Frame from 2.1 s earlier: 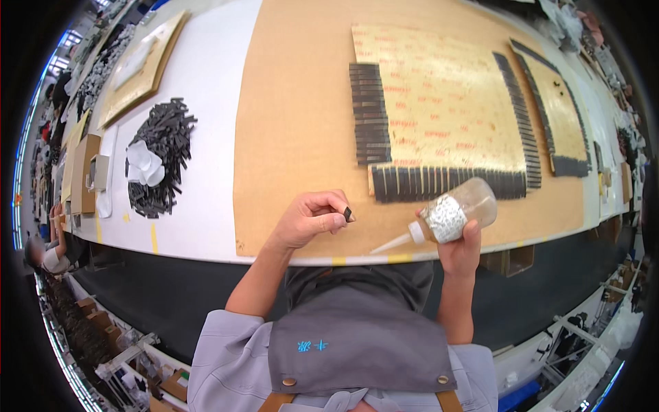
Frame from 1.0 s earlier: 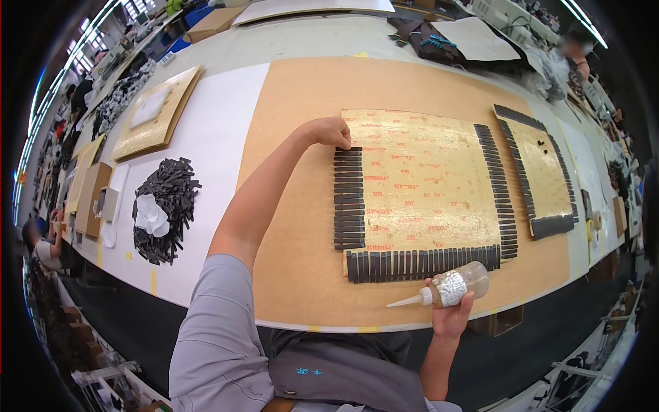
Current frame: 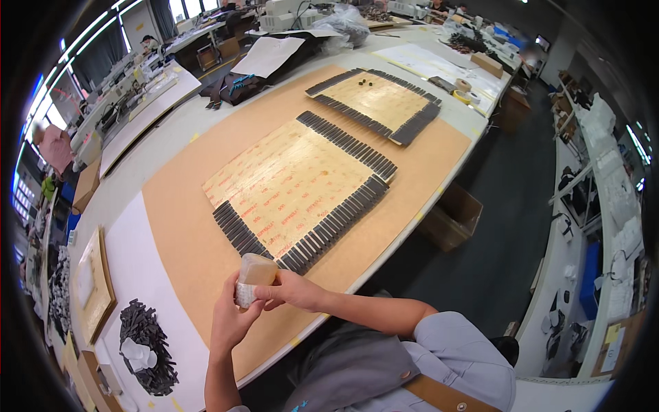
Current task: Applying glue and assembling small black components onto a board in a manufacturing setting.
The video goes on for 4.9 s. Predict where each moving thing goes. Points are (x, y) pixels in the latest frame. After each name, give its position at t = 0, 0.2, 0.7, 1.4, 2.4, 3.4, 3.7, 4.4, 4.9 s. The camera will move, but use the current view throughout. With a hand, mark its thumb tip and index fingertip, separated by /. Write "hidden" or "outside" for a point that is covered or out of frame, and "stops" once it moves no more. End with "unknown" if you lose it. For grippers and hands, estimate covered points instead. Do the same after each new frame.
clear plastic glue bottle: (254, 279) (211, 295) (185, 313) stops
smaller yellow board edged with black strips: (377, 101) (377, 101) (377, 101) (375, 102) (375, 102) (388, 107) (402, 115) (411, 115) (409, 112)
left hand: (261, 303)/(242, 271) (222, 314)/(201, 290) (195, 325)/(174, 312) (198, 328)/(175, 315) (205, 332)/(204, 327) (213, 330)/(212, 326) (215, 329)/(215, 325) (248, 339)/(250, 347) (269, 331)/(269, 340)
right hand: (258, 290)/(252, 282) (305, 257)/(300, 253) (414, 167)/(411, 173) (401, 145)/(399, 151) (401, 144)/(398, 146) (430, 153)/(427, 151) (448, 168)/(445, 165) (444, 167)/(441, 165) (435, 162)/(433, 160)

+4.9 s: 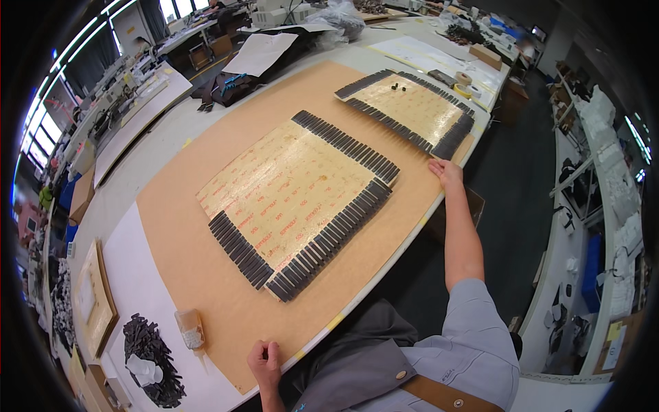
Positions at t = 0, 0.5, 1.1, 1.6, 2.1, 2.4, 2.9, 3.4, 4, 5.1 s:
pair of small black loops: (394, 87) (394, 87) (394, 87) (394, 87) (394, 87) (379, 103) (343, 143) (292, 205) (279, 215) (279, 215)
single small black loop: (404, 89) (404, 89) (404, 89) (404, 89) hidden hidden hidden (289, 204) (259, 286) (270, 326)
left hand: (274, 344)/(274, 352) (272, 342)/(272, 351) (272, 343)/(272, 352) (273, 342)/(275, 350) (274, 336)/(276, 343) (277, 343)/(278, 350) (279, 337)/(280, 344) (284, 328)/(283, 337) (282, 318)/(282, 314) (296, 330)/(288, 326)
right hand: (439, 162)/(437, 159) (438, 160)/(435, 158) (441, 160)/(439, 159) (426, 108)/(433, 108) (390, 90)/(405, 80) (399, 86)/(406, 85) (353, 113)/(351, 113) (295, 208)/(292, 202) (289, 277)/(280, 270) (298, 323)/(293, 318)

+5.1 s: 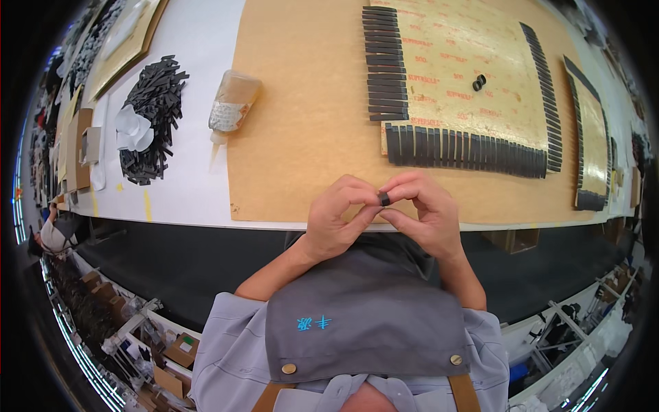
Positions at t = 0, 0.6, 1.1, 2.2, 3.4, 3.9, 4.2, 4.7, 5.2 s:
pair of small black loops: (479, 82) (479, 82) (479, 82) (478, 83) (434, 128) (461, 178) (475, 209) hidden hidden
single small black loop: (384, 199) (381, 198) (380, 197) (483, 84) (441, 134) (465, 182) (476, 209) hidden hidden
left hand: (375, 207)/(376, 197) (377, 207)/(383, 189) (374, 209)/(374, 197) (334, 172)/(338, 171) (338, 161)/(352, 158) (395, 191)/(409, 173) (394, 196)/(405, 167) (336, 185)/(342, 195) (278, 182)/(278, 171)
right hand: (389, 206)/(393, 197) (387, 200)/(385, 199) (386, 206)/(390, 201) (478, 90)/(484, 83) (456, 129)/(434, 115) (399, 159)/(378, 156) (481, 178)/(463, 196) (484, 257)/(479, 260) (508, 217)/(502, 220)

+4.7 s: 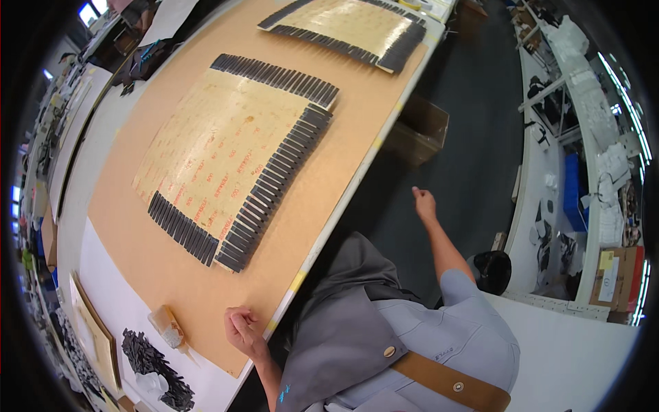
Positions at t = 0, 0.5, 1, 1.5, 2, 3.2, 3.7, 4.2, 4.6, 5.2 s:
clear plastic glue bottle: (168, 329) (168, 329) (165, 327) (210, 276) (313, 143) (277, 114) (237, 156) (194, 201) (192, 227) (208, 222)
white wiping cloth: (151, 384) (151, 384) (151, 384) (151, 384) (151, 384) (151, 384) (152, 376) (157, 356) (177, 322) (232, 307)
left hand: (236, 312)/(249, 311) (222, 339)/(215, 335) (176, 326)/(154, 323) (190, 294)/(168, 272) (125, 221)/(129, 218) (127, 372)/(126, 368) (159, 387)/(147, 382) (155, 381)/(145, 366) (172, 346)/(165, 329) (213, 327)/(214, 326)
right hand: (416, 186)/(420, 191) (342, 178)/(346, 183) (256, 296)/(250, 287) (218, 274)/(204, 260) (335, 134)/(305, 129) (283, 129)/(258, 118) (241, 168)/(220, 155) (193, 222)/(172, 201) (192, 247)/(173, 222) (207, 233)/(189, 228)

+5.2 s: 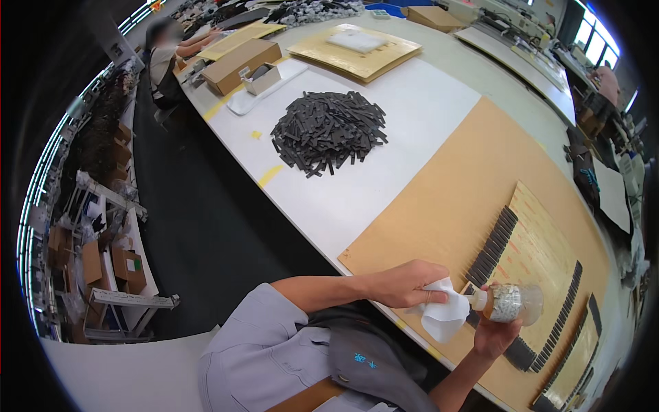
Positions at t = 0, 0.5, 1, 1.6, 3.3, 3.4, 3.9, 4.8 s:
clear plastic glue bottle: (511, 304) (528, 365) (510, 389) (512, 392) (527, 361) (527, 361) (526, 361) (526, 354)
white wiping cloth: (444, 309) (386, 163) (366, 107) stops
left hand: (445, 299)/(436, 291) (389, 160)/(386, 153) (476, 173)/(477, 169) (507, 184)/(507, 178) (343, 117)/(343, 118) (344, 117)/(343, 117) (385, 147)/(386, 142) (328, 137)/(314, 126)
right hand: (520, 325)/(513, 286) (522, 390)/(539, 342) (510, 411)/(520, 380) (512, 407)/(518, 388) (528, 377)/(532, 345) (528, 377)/(532, 345) (528, 377)/(530, 344) (527, 373)/(530, 338)

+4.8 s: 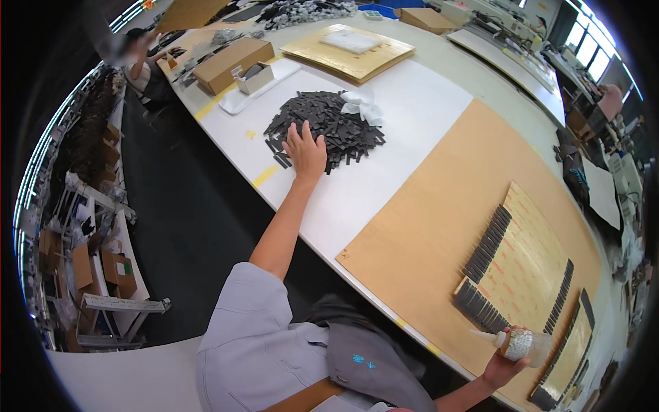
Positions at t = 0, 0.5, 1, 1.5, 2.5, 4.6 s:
clear plastic glue bottle: (524, 345) (521, 346) (514, 342) (516, 338) (519, 331) (507, 329)
small black strip: hidden (371, 136) (410, 162) (411, 246) (422, 267) (440, 312)
left hand: (323, 137)/(309, 126) (367, 138)/(373, 136) (407, 165)/(406, 163) (402, 241)/(413, 226) (415, 261)/(415, 259) (436, 311)/(431, 314)
right hand: (527, 363)/(527, 330) (524, 365)/(524, 328) (516, 360)/(514, 325) (515, 357)/(518, 320) (521, 343)/(523, 317) (512, 340)/(511, 315)

